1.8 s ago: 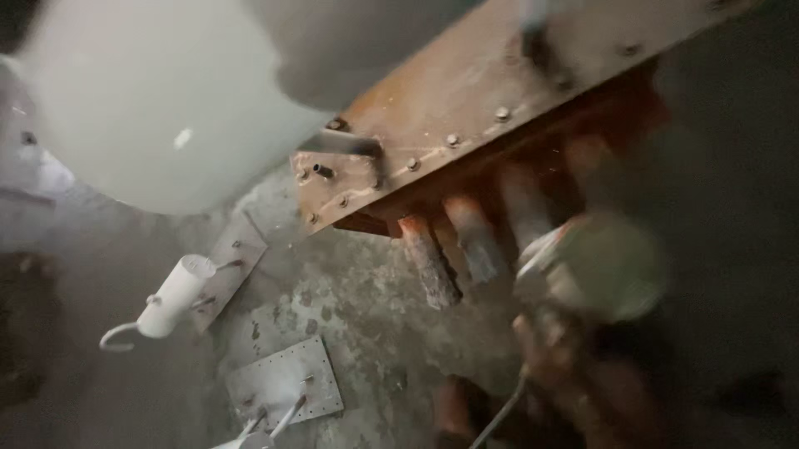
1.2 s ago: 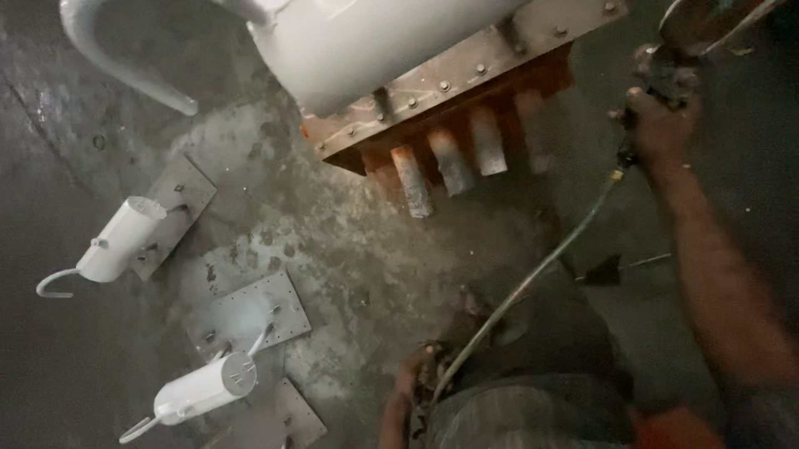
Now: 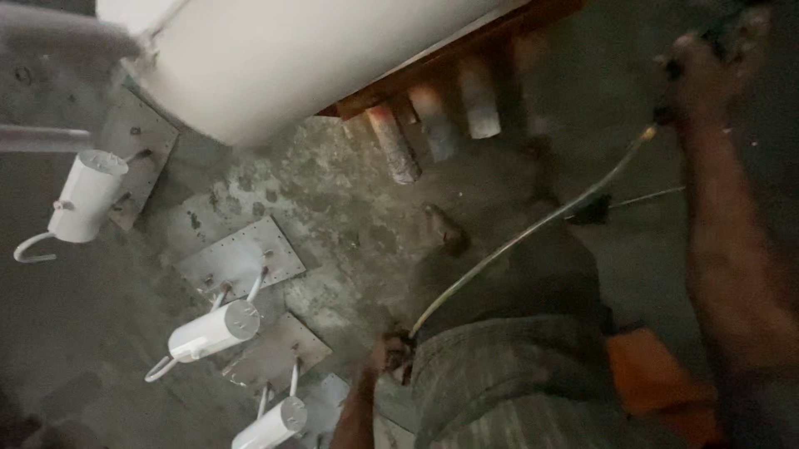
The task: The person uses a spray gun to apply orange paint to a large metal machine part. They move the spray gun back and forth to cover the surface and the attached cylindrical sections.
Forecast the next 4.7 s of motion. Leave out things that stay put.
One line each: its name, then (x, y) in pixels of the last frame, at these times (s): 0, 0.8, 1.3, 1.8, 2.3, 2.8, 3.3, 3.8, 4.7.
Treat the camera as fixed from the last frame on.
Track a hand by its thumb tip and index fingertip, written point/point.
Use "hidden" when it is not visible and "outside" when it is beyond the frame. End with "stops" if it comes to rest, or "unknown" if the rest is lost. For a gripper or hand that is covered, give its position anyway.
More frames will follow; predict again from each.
spray gun with green paint cup: (724, 27) (621, 91) (626, 107) (612, 122) (644, 114) (621, 115) (594, 105) (614, 84) (548, 112)
translucent air hose: (524, 233) (459, 235) (452, 257) (453, 239) (447, 263) (430, 254) (422, 261) (444, 260) (406, 260)
black-handled paint brush: (403, 355) (352, 352) (342, 357) (346, 356) (341, 360) (336, 351) (338, 348) (354, 348) (324, 331)
left hand: (406, 347)/(409, 319) (339, 341)/(340, 330) (332, 347)/(331, 335) (335, 344)/(331, 331) (332, 350)/(325, 339) (323, 347)/(317, 336) (327, 343)/(319, 336) (344, 341)/(328, 333) (317, 326)/(307, 320)
right hand: (677, 61)/(695, 50) (657, 67)/(651, 63) (607, 109)/(611, 115) (639, 100)/(639, 104) (627, 103)/(634, 99) (584, 130)/(584, 121) (555, 130)/(566, 127) (565, 133)/(570, 138) (527, 151)/(531, 145)

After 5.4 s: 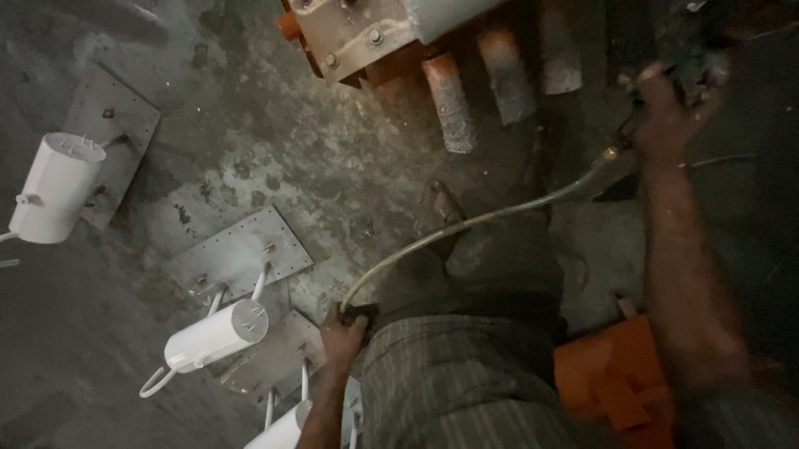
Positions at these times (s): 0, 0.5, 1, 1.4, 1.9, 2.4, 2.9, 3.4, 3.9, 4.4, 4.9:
spray gun with green paint cup: (687, 31) (662, 56) (631, 48) (653, 34) (624, 46) (634, 29) (600, 54) (611, 46) (610, 44) (579, 67) (577, 70)
translucent air hose: (472, 222) (457, 231) (443, 236) (454, 230) (446, 244) (443, 227) (436, 242) (439, 236) (434, 235) (427, 250) (426, 249)
black-handled paint brush: (363, 319) (355, 322) (352, 320) (355, 316) (353, 323) (351, 321) (349, 328) (349, 327) (351, 333) stops
left hand: (360, 316)/(348, 311) (351, 317)/(339, 310) (348, 315)/(336, 308) (354, 313)/(343, 307) (351, 319)/(337, 310) (349, 319)/(336, 312) (344, 325)/(331, 318) (347, 324)/(333, 318) (345, 330)/(332, 324) stops
right hand: (639, 79)/(641, 80) (613, 102)/(617, 105) (588, 101)/(597, 102) (612, 90)/(621, 88) (578, 113)/(582, 114) (590, 89)/(594, 98) (561, 111)/(566, 113) (571, 103)/(577, 103) (563, 103)/(564, 106) (539, 127)/(544, 131) (539, 130)/(543, 130)

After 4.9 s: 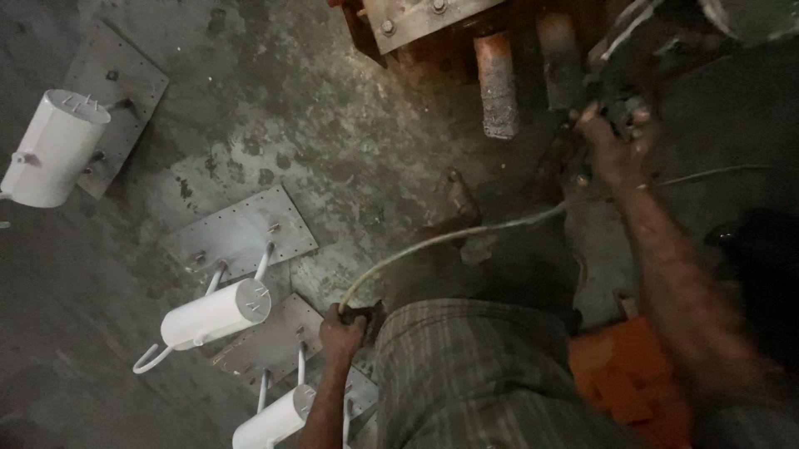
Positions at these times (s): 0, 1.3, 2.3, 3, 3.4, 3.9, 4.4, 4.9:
spray gun with green paint cup: (637, 60) (627, 58) (608, 67) (592, 80) (573, 88) (578, 80) (567, 87) (573, 84)
translucent air hose: (456, 234) (446, 235) (413, 225) (399, 228) (391, 234) (393, 227) (389, 234) (392, 236)
black-handled paint brush: (365, 318) (364, 330) (310, 305) (304, 304) stops
left hand: (360, 315)/(347, 310) (361, 322)/(342, 314) (317, 306)/(309, 300) (308, 304)/(298, 297) (302, 310)/(292, 302) stops
right hand: (588, 119)/(593, 120) (572, 130)/(574, 133) (567, 110)/(579, 111) (550, 122)/(560, 119) (522, 138)/(531, 136) (528, 137)/(543, 132) (520, 136)/(529, 136) (521, 138)/(532, 140)

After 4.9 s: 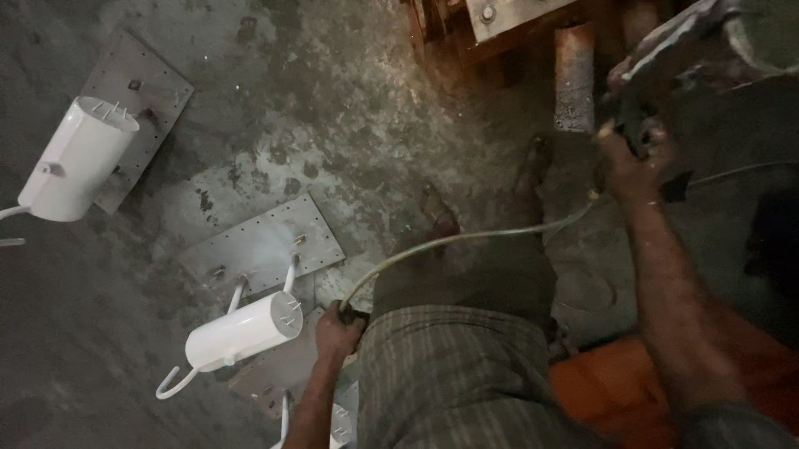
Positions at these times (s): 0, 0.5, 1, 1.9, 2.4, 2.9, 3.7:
spray gun with green paint cup: (668, 72) (679, 71) (667, 77) (644, 83) (647, 70) (623, 71) (622, 79)
translucent air hose: (462, 236) (460, 229) (455, 234) (450, 240) (447, 232) (446, 241) (441, 243)
right hand: (606, 129)/(617, 131) (612, 127)/(624, 126) (599, 138)/(605, 141) (585, 141)/(591, 143) (583, 138)/(593, 134) (567, 138)/(576, 134) (563, 145)/(572, 143)

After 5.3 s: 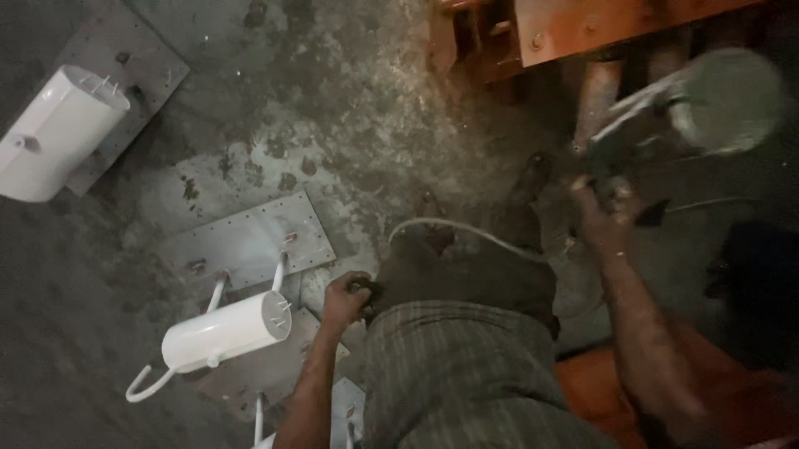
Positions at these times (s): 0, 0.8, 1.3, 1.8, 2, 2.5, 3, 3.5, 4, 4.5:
spray gun with green paint cup: (655, 131) (388, 194) (350, 129) (426, 34) (431, 43) (437, 22) outside outside outside outside
translucent air hose: (468, 228) hidden hidden hidden hidden hidden (323, 81) (320, 81) (328, 98) (335, 85)
black-handled paint brush: (366, 291) (383, 261) (401, 232) (410, 234) (410, 231) (399, 235) (406, 223) stops
left hand: (367, 291)/(365, 278) (437, 277)/(435, 237) (406, 193)/(394, 187) (401, 113)/(389, 120) (409, 110)/(403, 111) (409, 97)/(402, 95) (409, 21)/(389, 35) (405, 27)/(386, 40) (414, 50)/(395, 60) (419, 30)/(402, 40)
right hand: (583, 188)/(610, 181) (441, 230)/(467, 166) (385, 241)/(409, 191) (407, 271)/(420, 252) (405, 257)/(417, 241) (399, 254)/(404, 256) (404, 244)/(415, 235) (406, 239)/(413, 241) (400, 239)/(407, 243) (404, 240)/(408, 246)

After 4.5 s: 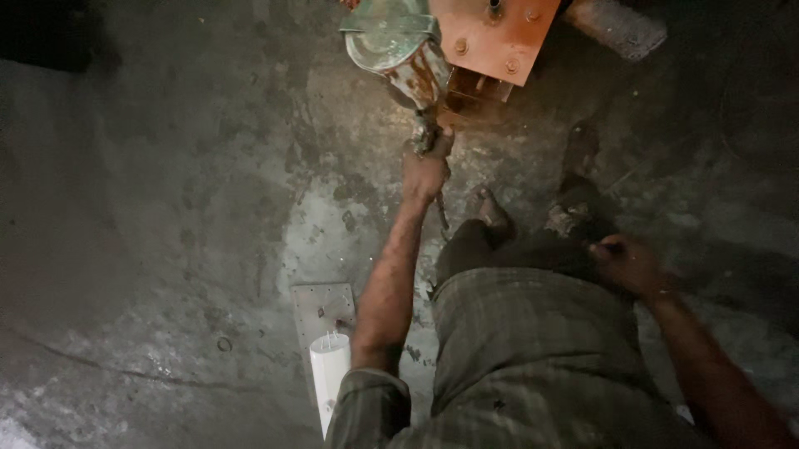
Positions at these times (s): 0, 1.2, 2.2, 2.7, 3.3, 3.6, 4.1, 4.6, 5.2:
spray gun with green paint cup: (412, 77) (464, 115) outside (472, 100) (447, 38) (484, 25) outside outside (505, 36)
translucent air hose: (443, 218) (546, 209) (565, 206) (571, 190) (521, 192) (508, 194) (490, 196) (495, 195) (511, 186)
black-handled paint brush: (579, 229) (656, 209) (735, 181) (727, 185) (702, 180) (666, 191) (664, 196) (665, 185) (678, 210)
left hand: (452, 138)/(448, 153) (526, 140)/(517, 151) (652, 40)/(621, 38) (541, 128)/(527, 119) (480, 68)/(489, 89) (533, 68)/(496, 57) (590, 59)/(557, 43) (612, 26)/(573, 7) (525, 96)/(512, 90)
right hand: (590, 248)/(598, 247) (686, 222)/(695, 215) (772, 193)/(783, 165) (767, 192)/(777, 187) (734, 197)/(748, 192) (694, 216)/(692, 195) (695, 222)/(716, 215) (695, 212)/(719, 203) (705, 220)/(707, 210)

